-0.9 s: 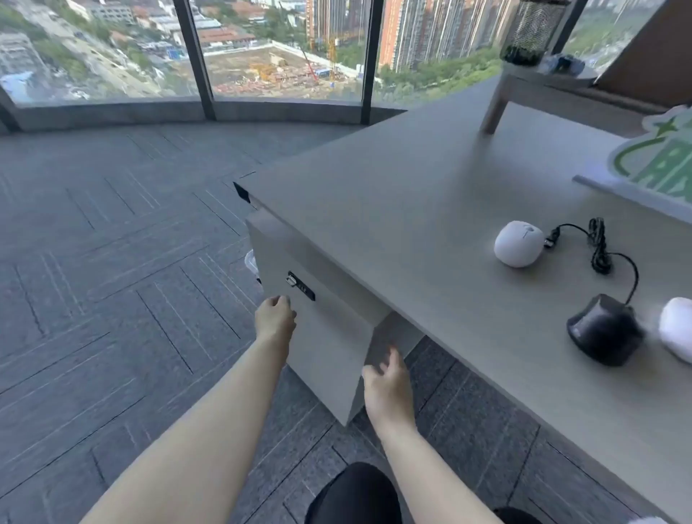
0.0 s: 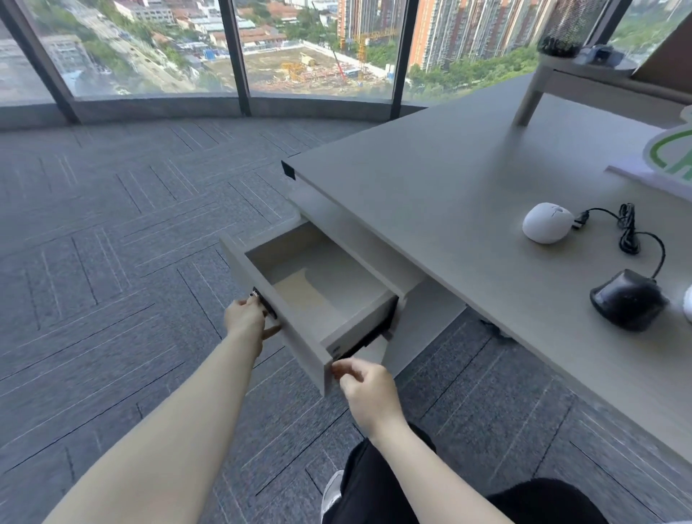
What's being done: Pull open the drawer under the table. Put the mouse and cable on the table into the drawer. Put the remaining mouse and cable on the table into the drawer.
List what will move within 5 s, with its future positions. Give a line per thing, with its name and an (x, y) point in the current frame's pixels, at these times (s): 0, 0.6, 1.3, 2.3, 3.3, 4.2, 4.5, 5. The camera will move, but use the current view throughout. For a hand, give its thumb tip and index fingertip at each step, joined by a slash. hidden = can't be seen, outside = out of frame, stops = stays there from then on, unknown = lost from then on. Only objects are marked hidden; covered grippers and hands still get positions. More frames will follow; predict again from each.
grey cabinet drawer: (314, 299) (273, 328) (291, 311) stops
white wireless mouse: (547, 223) (547, 223) (547, 223) (284, 194) hidden hidden hidden hidden
black mouse with bundled cable: (628, 299) (628, 299) (628, 299) (427, 166) (307, 336) (317, 318) stops
white wireless mouse: (688, 304) (688, 304) (688, 304) (688, 304) hidden outside (688, 275) (356, 207)
black mouse with bundled cable: hidden hidden outside hidden hidden outside outside (580, 176)
left hand: (255, 301)/(261, 302) (148, 365)/(160, 367) (535, 237)/(521, 209) (301, 207)/(279, 178) (266, 310)/(258, 302) outside outside (382, 218)/(362, 188)
right hand: (345, 379)/(328, 369) (238, 473)/(215, 466) (575, 279)/(614, 253) (412, 175)/(422, 105) (316, 294)/(312, 283) outside outside (541, 184)/(547, 137)

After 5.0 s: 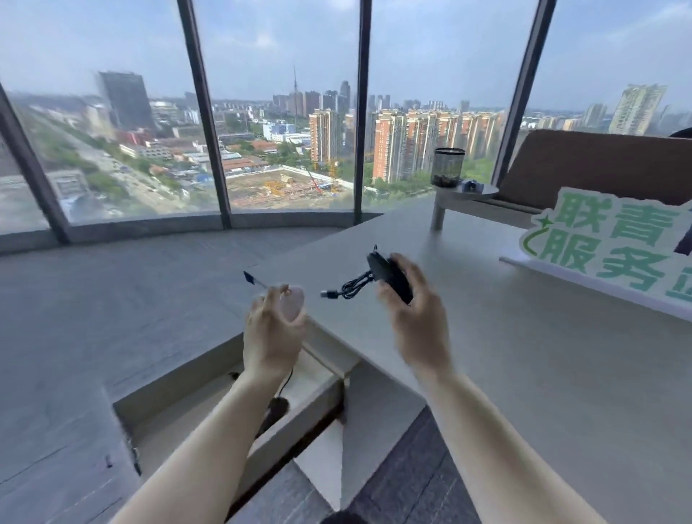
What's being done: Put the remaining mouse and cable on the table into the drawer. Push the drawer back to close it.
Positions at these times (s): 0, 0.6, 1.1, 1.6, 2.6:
grey cabinet drawer: (222, 416) (222, 416) (222, 416) (235, 415) (278, 377)
white wireless mouse: (289, 304) (224, 393) (176, 461) (161, 470) (161, 470)
black mouse with bundled cable: (390, 278) (230, 410) (220, 437) (214, 451) (214, 451)
left hand: (303, 310)/(289, 290) (184, 436)/(178, 425) (177, 409)/(176, 390) (91, 485)/(97, 468) (248, 402)/(253, 379)
right hand: (378, 282)/(384, 254) (228, 416)/(236, 392) (226, 411)/(227, 403) outside (288, 441)/(298, 437)

